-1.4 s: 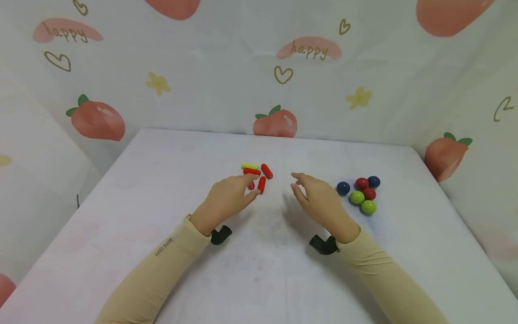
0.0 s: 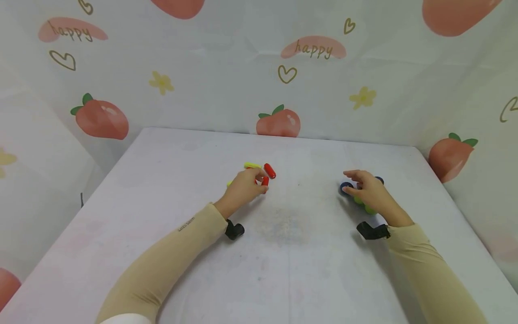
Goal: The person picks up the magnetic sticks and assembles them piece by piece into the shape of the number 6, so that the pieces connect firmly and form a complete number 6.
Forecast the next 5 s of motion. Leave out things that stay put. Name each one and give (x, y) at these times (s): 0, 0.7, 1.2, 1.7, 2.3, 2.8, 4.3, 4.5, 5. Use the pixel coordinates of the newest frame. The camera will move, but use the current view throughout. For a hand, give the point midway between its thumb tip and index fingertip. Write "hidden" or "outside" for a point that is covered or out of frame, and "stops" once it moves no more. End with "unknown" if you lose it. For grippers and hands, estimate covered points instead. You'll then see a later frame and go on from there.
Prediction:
red magnetic stick: (265, 182) (265, 182) (276, 189) (277, 191) (280, 195) stops
left hand: (265, 184) (266, 185) (273, 195) stops

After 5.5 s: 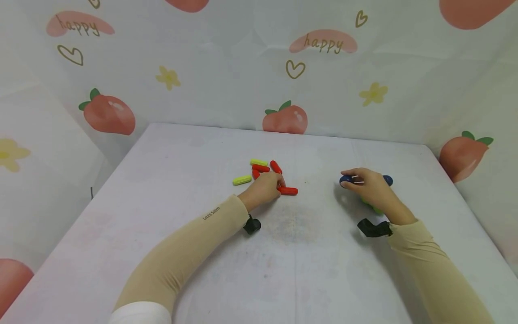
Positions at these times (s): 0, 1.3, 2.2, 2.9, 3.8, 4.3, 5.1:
dark blue magnetic ball: (346, 181) (310, 190) (304, 190) stops
right hand: (340, 179) (305, 191) (299, 191) (298, 191) (309, 181) (346, 170) (388, 190)

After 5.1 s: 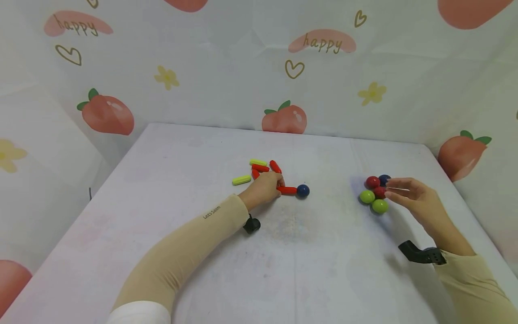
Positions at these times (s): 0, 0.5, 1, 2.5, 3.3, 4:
green magnetic ball: (380, 206) (379, 206) (379, 206) (364, 194) (326, 195) (304, 201)
right hand: (387, 189) (382, 202) (376, 205) (361, 193) (322, 194) (300, 202)

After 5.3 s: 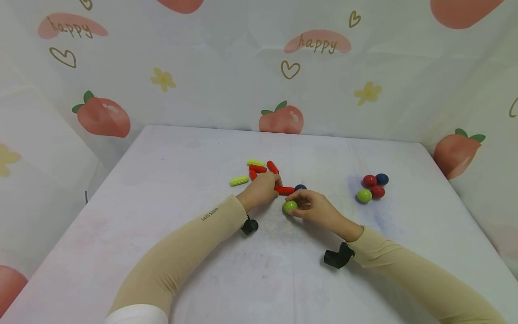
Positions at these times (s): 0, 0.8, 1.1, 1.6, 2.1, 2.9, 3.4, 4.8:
left hand: (277, 193) (276, 193) (276, 193) (277, 193) (277, 194) (277, 194) (277, 194) (290, 200)
right hand: (286, 208) (286, 208) (285, 209) (285, 209) (290, 206) (299, 186) (296, 191) (296, 191)

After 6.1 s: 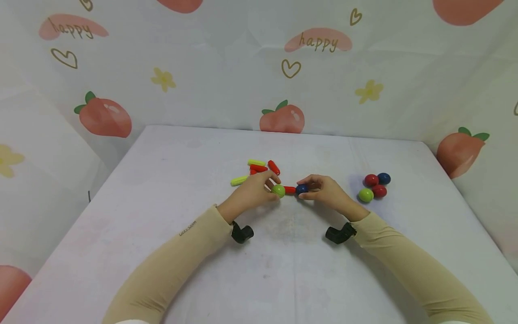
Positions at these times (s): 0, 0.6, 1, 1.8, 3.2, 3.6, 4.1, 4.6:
left hand: (278, 193) (267, 192) (269, 193) (271, 191) (272, 191) (271, 191) (265, 175) (242, 161)

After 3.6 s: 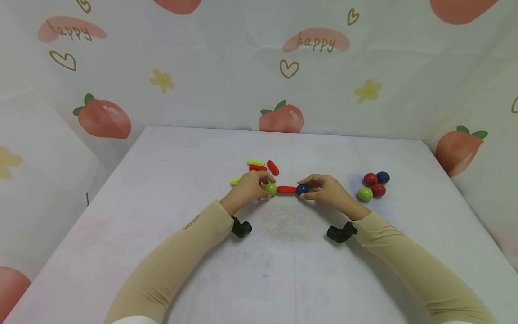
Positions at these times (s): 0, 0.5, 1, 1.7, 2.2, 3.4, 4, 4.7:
yellow magnetic stick: (234, 182) (234, 182) (234, 182) (242, 180) (241, 180) (260, 202) (269, 210) (270, 206)
left hand: (271, 191) (264, 174) (241, 161) (238, 179) (237, 182) (256, 203) (266, 211) (266, 207)

